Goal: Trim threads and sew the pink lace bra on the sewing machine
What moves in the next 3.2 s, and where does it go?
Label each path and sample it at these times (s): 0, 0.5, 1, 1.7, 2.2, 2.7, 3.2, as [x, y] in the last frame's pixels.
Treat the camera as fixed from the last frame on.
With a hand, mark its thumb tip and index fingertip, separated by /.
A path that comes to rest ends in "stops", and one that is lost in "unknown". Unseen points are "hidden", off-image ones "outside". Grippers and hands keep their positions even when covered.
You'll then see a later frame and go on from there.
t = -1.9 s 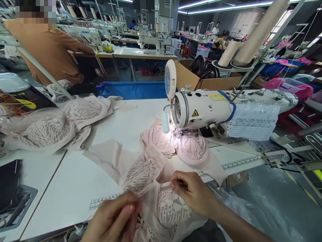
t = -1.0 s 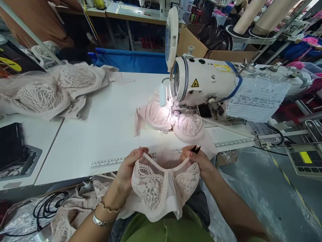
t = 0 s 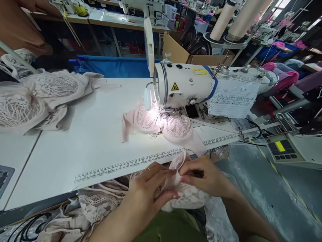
pink lace bra: [174, 185] [154, 187] [157, 181] [162, 188] [172, 185] [177, 182] [177, 182]
black thread snips: [196, 174] [196, 176] [200, 164] [186, 174] [196, 172] [202, 160] [189, 158]
left hand: [174, 186]/[177, 176] [155, 170]/[154, 170] [145, 164]/[145, 167] [171, 183]/[172, 177] [168, 166]/[166, 177] [171, 167]/[168, 178] [183, 164]/[180, 170]
right hand: [181, 179]/[184, 185] [183, 178]/[188, 184] [188, 157]/[194, 163] [177, 177]/[181, 180] [183, 175]/[186, 171] [186, 163]/[195, 164] [187, 156]/[187, 161]

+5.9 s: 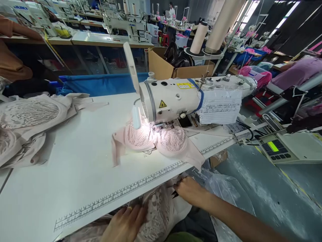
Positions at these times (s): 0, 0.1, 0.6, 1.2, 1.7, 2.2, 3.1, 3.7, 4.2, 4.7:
pink lace bra: [156, 212] [153, 212] [143, 180] stops
pink lace bra: [155, 139] [155, 139] [153, 138] [152, 137] [152, 138] [152, 138] [151, 137] [145, 134] [144, 134] [143, 132]
black thread snips: [176, 193] [173, 204] [169, 132] [166, 140] [162, 137] [167, 140] [163, 141] [165, 144] stops
left hand: [135, 215]/[145, 210] [147, 198]/[153, 195] [145, 145]/[152, 145] [139, 142]/[151, 138] [145, 138]/[151, 137] [148, 149]/[155, 139] [153, 143]/[158, 141] [149, 139]/[154, 140] [144, 140]/[154, 140] [145, 141]/[151, 144]
right hand: [180, 192]/[179, 196] [168, 194]/[172, 195] [166, 130]/[166, 130] [170, 136]/[158, 136] [159, 139]/[164, 140] [168, 138]/[159, 135] [167, 139]/[156, 136] [163, 136]/[156, 139] [161, 138]/[157, 142] [163, 136]/[158, 141]

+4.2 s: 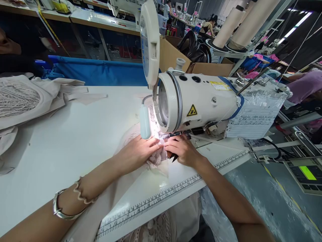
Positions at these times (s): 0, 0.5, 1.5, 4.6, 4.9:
pink lace bra: [156, 227] [156, 227] [156, 227] [131, 236] [148, 199]
pink lace bra: [151, 141] [149, 139] [146, 136] [133, 117] [133, 117]
black thread snips: [174, 157] [173, 156] [175, 155] [167, 213] [167, 194]
left hand: [149, 148]/[161, 148] [150, 149]/[157, 153] [157, 155]/[164, 154] [83, 193]/[90, 177] [136, 209]/[134, 214]
right hand: [170, 146]/[165, 150] [173, 145]/[165, 149] [169, 148]/[166, 151] [150, 223]/outside [155, 195]/[156, 209]

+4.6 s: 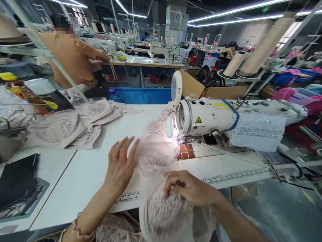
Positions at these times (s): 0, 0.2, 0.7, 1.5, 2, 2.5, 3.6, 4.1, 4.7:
pink lace bra: [160, 185] [165, 179] [167, 182] [162, 186] [157, 186] [164, 180] [186, 179] stops
black thread snips: [180, 184] [181, 179] [179, 176] [174, 178] [171, 182] [180, 183] [185, 151] [181, 155] [180, 156]
left hand: [136, 161]/[140, 153] [159, 185]/[156, 192] unknown
right hand: [169, 186]/[165, 201] [172, 177]/[173, 188] [168, 173]/[180, 183] [162, 181]/[174, 184] [163, 183]/[175, 191] [181, 184]/[179, 186] [184, 149]/[184, 151] [184, 151]/[180, 146] [184, 152]/[179, 146]

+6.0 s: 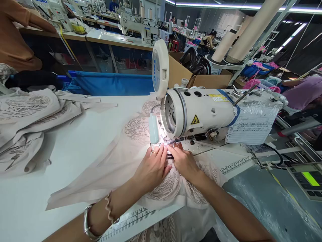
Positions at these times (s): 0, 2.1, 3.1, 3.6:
pink lace bra: [179, 180] [170, 179] [167, 168] [166, 165]
black thread snips: [170, 157] [182, 174] [175, 156] [174, 152]
left hand: [170, 163]/[167, 148] [167, 171]/[168, 163] [166, 162]/[164, 157] [166, 163]/[167, 153]
right hand: [176, 153]/[166, 145] [177, 167]/[182, 173] [180, 154]/[168, 147] [180, 148]/[170, 149]

